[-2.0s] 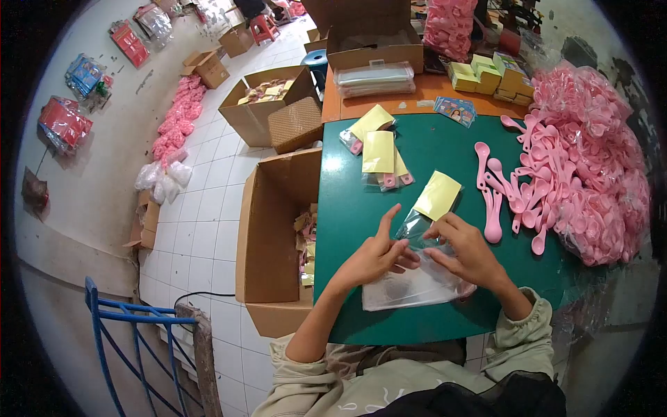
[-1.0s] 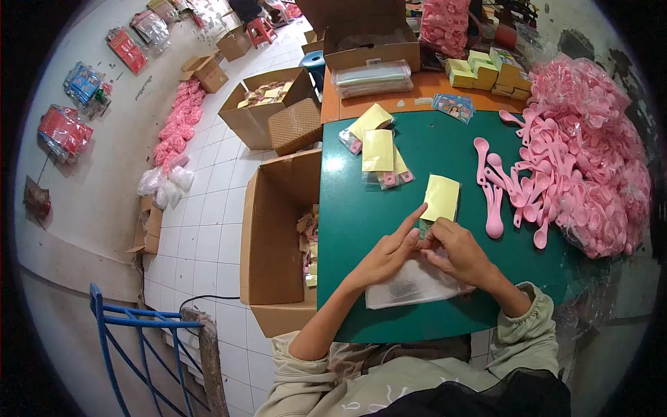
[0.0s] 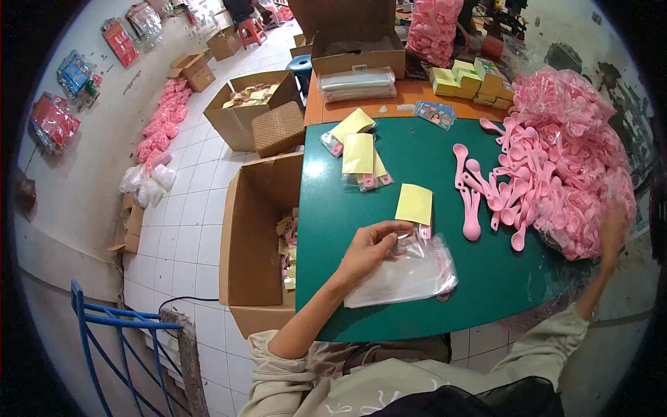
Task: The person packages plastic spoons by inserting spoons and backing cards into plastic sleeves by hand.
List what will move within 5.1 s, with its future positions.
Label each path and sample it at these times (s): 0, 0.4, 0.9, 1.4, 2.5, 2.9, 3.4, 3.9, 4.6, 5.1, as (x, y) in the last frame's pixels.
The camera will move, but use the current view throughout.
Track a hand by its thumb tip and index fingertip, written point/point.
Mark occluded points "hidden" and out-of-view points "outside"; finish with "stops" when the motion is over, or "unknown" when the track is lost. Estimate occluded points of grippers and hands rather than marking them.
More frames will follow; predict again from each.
clear packet with yellow card and pink spoon: (414, 211) (412, 201) (410, 199) (407, 202) (407, 203) (372, 168) (361, 182) stops
pink plastic spoon: (469, 215) (469, 215) (469, 215) (469, 215) (469, 215) (469, 215) (469, 215) (469, 215) (447, 229) (439, 214)
clear plastic sleeve: hidden hidden hidden hidden hidden hidden (404, 273) (401, 267) (396, 257) (399, 255)
left hand: (397, 237)/(408, 226) (394, 232)/(404, 219) (394, 236)/(394, 225) (399, 232)/(392, 230) (397, 231)/(398, 208) (360, 193)/(353, 169) (416, 253)/(417, 237) (403, 238)/(403, 230) (399, 231)/(391, 223) (410, 238)/(405, 225)
right hand: (596, 203)/(606, 185) (423, 237)/(428, 220) (430, 234)/(431, 224) (423, 226)/(426, 224) (425, 224)/(422, 210) (438, 210)/(433, 204) (620, 184)/(621, 181) (495, 179)/(493, 168) (462, 211)/(460, 203) (469, 197)/(467, 186)

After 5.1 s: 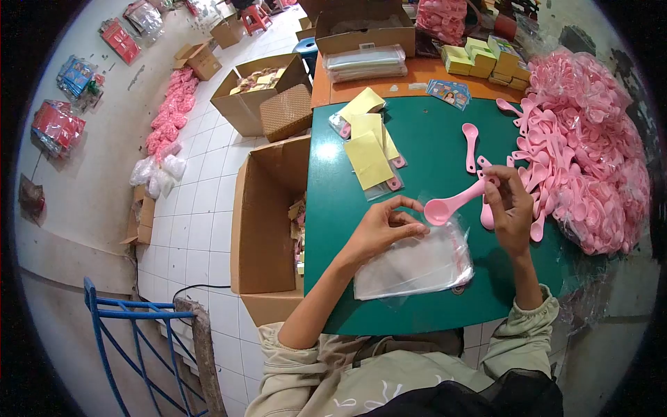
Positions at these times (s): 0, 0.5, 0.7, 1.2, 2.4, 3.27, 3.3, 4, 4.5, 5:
pink plastic spoon: (455, 201) (450, 201) (449, 204) (442, 219) (398, 232) (389, 182) (389, 182) (394, 188) (413, 209) (443, 189)
clear plastic sleeve: (413, 245) (412, 245) (416, 242) (430, 234) (406, 206) (400, 156) (400, 157) (408, 173) (429, 189) (440, 176)
printed card with yellow back: hidden hidden hidden (448, 94) (452, 101) (468, 132) (468, 134) (473, 157) (451, 178) (448, 171)
left hand: (424, 227)/(420, 213) (423, 225)/(419, 209) (424, 226)/(421, 210) (428, 217)/(433, 211) (384, 190)/(400, 193) (403, 130)/(412, 144) (403, 130)/(413, 144) (424, 151)/(426, 163) (451, 168)/(456, 149) (425, 191)/(435, 146)
right hand: (488, 183)/(486, 171) (483, 185)/(479, 173) (481, 186)/(478, 174) (467, 199)/(474, 183) (461, 114)/(467, 99) (486, 133)/(481, 110) (486, 134)/(479, 111) (490, 155)/(483, 136) (462, 181)/(475, 166) (485, 166)/(494, 160)

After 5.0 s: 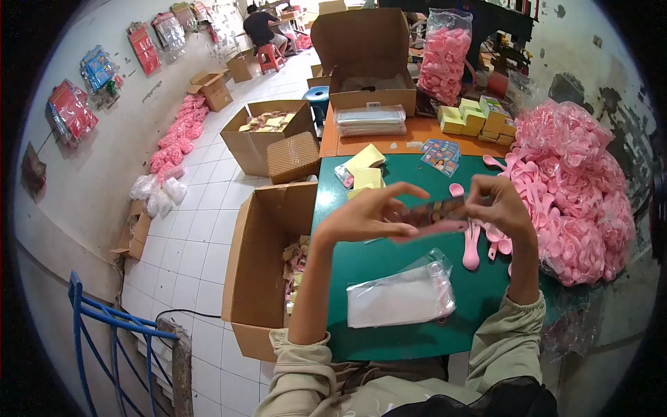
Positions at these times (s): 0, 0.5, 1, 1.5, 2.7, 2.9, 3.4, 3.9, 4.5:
pink plastic spoon: (428, 230) (427, 285) hidden hidden (415, 326) stops
clear plastic sleeve: (426, 220) (430, 276) (404, 282) (403, 285) (405, 317) (404, 319) (402, 312) stops
printed card with yellow back: (430, 214) (427, 279) (401, 273) (401, 278) (402, 301) (402, 304) (402, 304) stops
left hand: (414, 231)/(424, 197) (409, 294)/(403, 235) (386, 321)/(381, 291) (394, 319)/(394, 291) (385, 349)/(391, 335) (392, 353)/(394, 342) (391, 339)/(384, 335) (387, 344)/(381, 340) (389, 342)/(389, 325)
right hand: (463, 212)/(470, 207) (455, 270)/(464, 269) (406, 329)/(407, 317) (397, 339)/(400, 330) (420, 341)/(420, 335) (421, 342)/(423, 336) (423, 331)/(428, 330) (423, 331)/(422, 327) (418, 333)/(418, 325)

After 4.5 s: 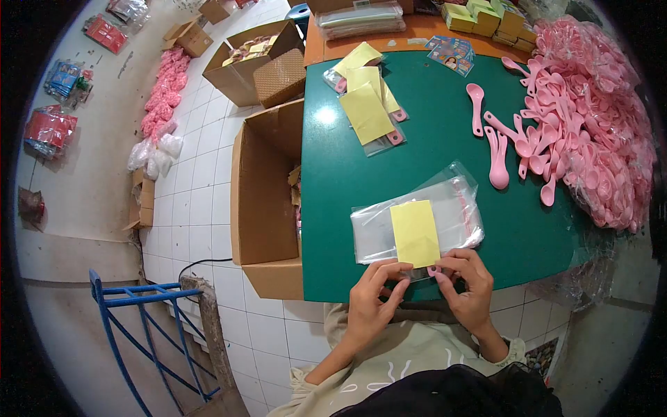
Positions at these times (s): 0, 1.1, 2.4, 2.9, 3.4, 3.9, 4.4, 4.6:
clear packet with yellow card and pink spoon: (370, 118) (370, 118) (370, 118) (370, 118) (370, 118) (370, 118) (359, 134) (319, 153)
pile of packaged spoons with yellow cards: (362, 74) (362, 74) (362, 74) (362, 74) (362, 74) (362, 74) (352, 77) (328, 85)
pink plastic spoon: (431, 268) (381, 254) (388, 258) (389, 263) (418, 251) (382, 78) hidden hidden
clear plastic sleeve: (416, 240) (401, 276) (413, 274) (416, 280) (425, 279) (361, 84) (332, 101) (303, 117)
printed card with yellow back: (415, 234) (399, 274) (412, 271) (414, 277) (424, 277) (361, 83) (329, 100) (301, 117)
left hand: (406, 283)/(404, 262) (393, 261)/(406, 238) (425, 291)/(406, 233) (424, 295)/(416, 244) (413, 293)/(407, 246) (372, 84)/(331, 59) (374, 95)/(361, 62) (335, 109)/(331, 75)
right hand: (440, 272)/(440, 262) (434, 289)/(441, 282) (448, 263)/(457, 262) (442, 275)/(445, 258) (452, 279)/(452, 275) (475, 134)/(485, 105) (472, 136)/(480, 110) (472, 138)/(480, 113)

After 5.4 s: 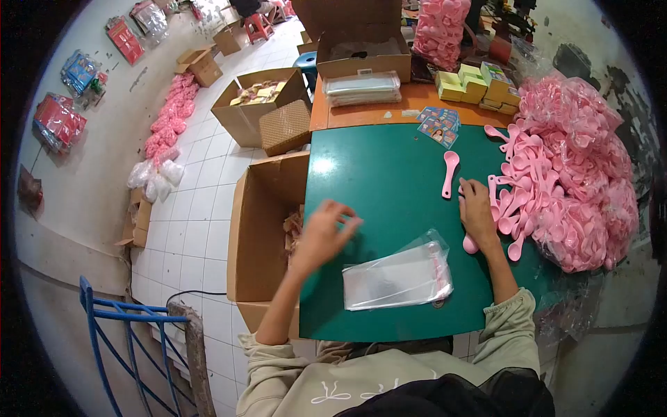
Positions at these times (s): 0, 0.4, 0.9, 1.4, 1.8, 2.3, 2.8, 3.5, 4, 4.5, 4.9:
pink plastic spoon: (469, 237) (468, 221) (454, 199) (442, 205) (431, 215) (392, 188) (364, 188) (377, 193) (400, 206) (405, 179) (414, 177)
clear plastic sleeve: (398, 272) (403, 268) (406, 249) (406, 250) (415, 245) (404, 200) (394, 187) (400, 192) (407, 212) (418, 181) (425, 182)
printed card with yellow back: (443, 133) (443, 133) (443, 133) (443, 133) (443, 133) (443, 133) (441, 130) (439, 156) (424, 198) (419, 174) (420, 173)
left hand: (356, 222)/(350, 216) (418, 251)/(415, 236) (415, 229)/(406, 222) (415, 232)/(412, 216) (420, 225)/(420, 211) (414, 173)/(423, 185) (392, 159)/(404, 167) (401, 169)/(409, 178) (426, 191)/(425, 186) (384, 182)/(388, 156) (390, 183)/(392, 153)
right hand: (460, 197)/(462, 180) (470, 199)/(470, 182) (475, 191)/(477, 180) (462, 201)/(469, 188) (448, 210)/(457, 195) (440, 182)/(429, 169) (445, 147)/(453, 139) (457, 154)/(453, 134) (430, 202)/(439, 191) (445, 176)/(451, 170) (442, 174)/(451, 173)

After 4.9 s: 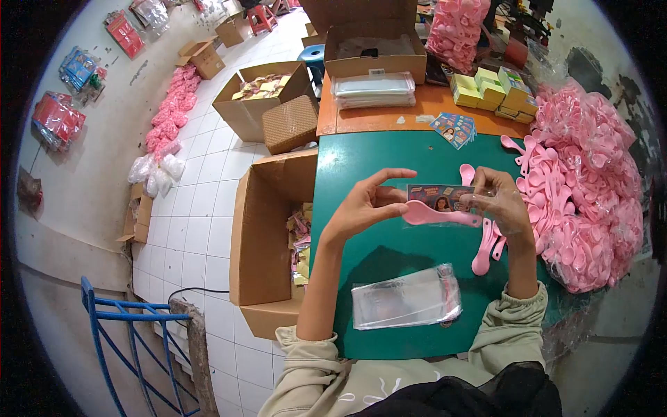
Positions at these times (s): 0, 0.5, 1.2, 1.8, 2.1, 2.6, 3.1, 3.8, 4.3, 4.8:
pink plastic spoon: (441, 216) (447, 203) (414, 221) (416, 231) (416, 230) (425, 225) (424, 230) (421, 230) (420, 229) (415, 234)
clear plastic sleeve: (444, 206) (429, 187) (402, 211) (404, 221) (406, 220) (414, 218) (410, 214) (406, 213) stops
printed card with yellow back: (441, 198) (421, 177) (399, 200) (403, 207) (404, 206) (409, 204) (408, 207) (405, 207) stops
left hand: (409, 210)/(411, 174) (399, 207)/(394, 190) (394, 241)/(392, 219) (395, 251)/(404, 240) (398, 247)/(404, 244) (405, 254)/(406, 236) (404, 247)/(398, 243) (401, 243)/(394, 239) (399, 244)/(399, 226) (392, 247)/(396, 220)
right hand: (463, 201)/(472, 199) (439, 211)/(440, 196) (406, 260)/(406, 253) (599, 267)/(602, 245) (579, 234)/(588, 213) (436, 243)/(437, 236) (430, 239)/(430, 238) (427, 233)/(427, 230) (428, 233)/(424, 217) (423, 234)/(420, 212)

